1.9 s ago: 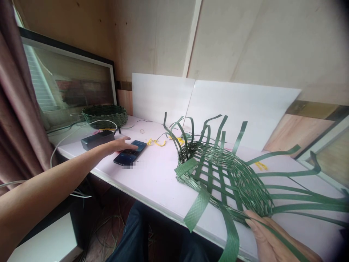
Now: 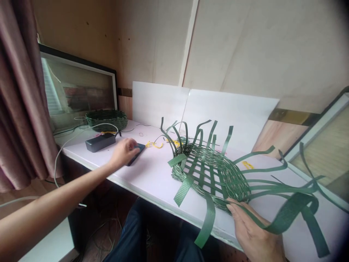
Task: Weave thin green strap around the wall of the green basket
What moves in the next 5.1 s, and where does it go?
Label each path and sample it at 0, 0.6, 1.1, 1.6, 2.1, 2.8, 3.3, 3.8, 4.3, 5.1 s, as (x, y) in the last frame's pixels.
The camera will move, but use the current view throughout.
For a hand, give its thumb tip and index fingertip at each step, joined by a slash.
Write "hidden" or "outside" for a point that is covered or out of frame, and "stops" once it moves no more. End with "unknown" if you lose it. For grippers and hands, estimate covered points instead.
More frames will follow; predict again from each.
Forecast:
thin green strap: hidden hidden hidden hidden hidden outside outside outside outside (253, 227)
left hand: (139, 152)/(137, 150) (131, 146)/(125, 146) (131, 147)/(125, 146) (174, 214)/(183, 209) (215, 197)/(212, 201) (205, 197)/(207, 190) (220, 205)/(229, 197) (218, 203)/(222, 207) (214, 194)/(209, 196) (216, 197)/(211, 198)
right hand: (231, 206)/(228, 203) (231, 207)/(229, 204) (230, 207)/(229, 203) (231, 204)/(228, 201) (230, 206)/(220, 205) (223, 202)/(217, 205) (226, 205)/(218, 206) (226, 208)/(221, 203) (238, 210)/(227, 206) (266, 232)/(261, 240)

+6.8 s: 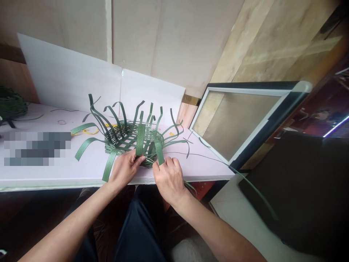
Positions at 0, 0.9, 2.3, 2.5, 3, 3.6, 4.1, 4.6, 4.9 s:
thin green strap: (190, 186) (196, 173) (173, 160) (188, 166) (204, 173) (208, 167) (181, 176) (173, 197) (172, 203)
left hand: (144, 156)/(141, 161) (144, 156)/(142, 162) (145, 155)/(144, 159) (145, 156)/(145, 158) (144, 156)/(145, 157) (145, 156)/(143, 157) (145, 156)/(142, 158) (138, 165)/(141, 153) (147, 161)/(151, 151)
right hand: (158, 165)/(156, 167) (164, 157)/(160, 159) (180, 164)/(180, 166) (200, 172)/(202, 175) (238, 181)/(239, 189) (240, 184)/(233, 176) (155, 159)/(153, 155) stops

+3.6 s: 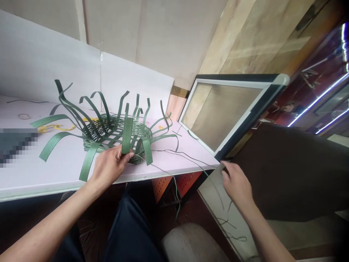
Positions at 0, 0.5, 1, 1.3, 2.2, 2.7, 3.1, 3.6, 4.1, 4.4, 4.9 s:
thin green strap: (196, 161) (171, 171) (162, 193) (161, 199) (174, 201) (170, 203) (180, 163) (177, 158) (162, 132) (153, 113) (202, 150)
left hand: (131, 153)/(130, 154) (132, 153)/(129, 155) (123, 163)/(126, 150) (134, 158)/(137, 148) (138, 149)/(137, 151) (136, 150)/(135, 151) (138, 151)/(137, 151) (138, 151)/(137, 154) stops
right hand: (225, 174)/(219, 166) (143, 155)/(140, 151) (143, 153)/(140, 154) (143, 153)/(141, 153) (149, 153)/(149, 154) (147, 159)/(148, 160) (151, 149)/(152, 153) (152, 154)/(155, 165) (158, 133)/(155, 140) (154, 109)/(154, 112) (183, 147)/(183, 154)

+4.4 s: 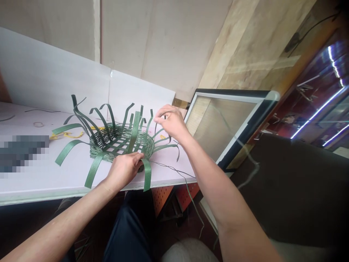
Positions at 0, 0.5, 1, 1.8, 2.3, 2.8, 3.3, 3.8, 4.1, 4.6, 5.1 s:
green woven basket: (122, 143) (124, 143) (135, 144) (133, 145) (135, 146) (136, 146) (137, 144) stops
thin green strap: (155, 124) (202, 159) (169, 170) (171, 206) (154, 206) (157, 211) (177, 185) (180, 186) (180, 185) (150, 162) (149, 163)
left hand: (140, 161)/(142, 162) (140, 160)/(141, 162) (141, 159)/(138, 162) (141, 159)/(136, 164) (123, 160)/(124, 157) (134, 163)/(137, 157) (134, 160)/(131, 165) (137, 162)/(134, 166) (138, 161)/(134, 166) (137, 161)/(134, 165) (138, 161)/(139, 162)
right hand: (157, 120)/(157, 122) (184, 156)/(183, 162) (178, 169)/(181, 179) (151, 161)/(151, 156) (138, 162)/(135, 164) (140, 162)/(134, 164) (143, 167)/(139, 163) (143, 163)/(142, 170) (147, 163)/(146, 169) (156, 164)/(154, 168) (155, 163)/(153, 165)

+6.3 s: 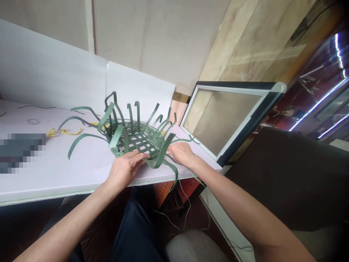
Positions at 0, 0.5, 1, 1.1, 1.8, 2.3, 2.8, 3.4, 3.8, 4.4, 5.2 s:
thin green strap: (166, 154) (162, 165) (190, 178) (186, 178) (165, 174) (164, 173) (179, 193) (147, 162) (147, 162) (149, 164) (146, 164)
left hand: (141, 159)/(147, 160) (142, 158)/(146, 160) (144, 159)/(145, 161) (144, 158)/(145, 161) (122, 159)/(122, 158) (126, 164)/(133, 162) (129, 163)/(134, 164) (138, 164)/(136, 164) (139, 163)/(137, 163) (137, 163)/(137, 163) (132, 164)/(137, 164)
right hand: (170, 150)/(171, 153) (171, 167)/(164, 175) (157, 163)/(157, 153) (156, 162)/(155, 152) (141, 163)/(136, 161) (141, 164)/(135, 160) (153, 172)/(146, 170) (154, 170)/(151, 176) (157, 166)/(150, 164) (154, 167)/(154, 167) (157, 168)/(154, 172)

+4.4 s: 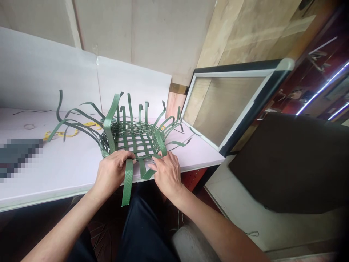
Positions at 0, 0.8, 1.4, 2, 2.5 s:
thin green strap: (147, 160) (143, 160) (140, 234) (180, 216) (151, 190)
left hand: (133, 160)/(134, 160) (129, 161)/(134, 161) (127, 161)/(133, 161) (125, 163)/(131, 164) (126, 161)/(132, 163)
right hand: (152, 162)/(153, 163) (155, 163)/(152, 168) (141, 193)/(137, 199) (106, 211)/(108, 204) (150, 205)/(149, 189)

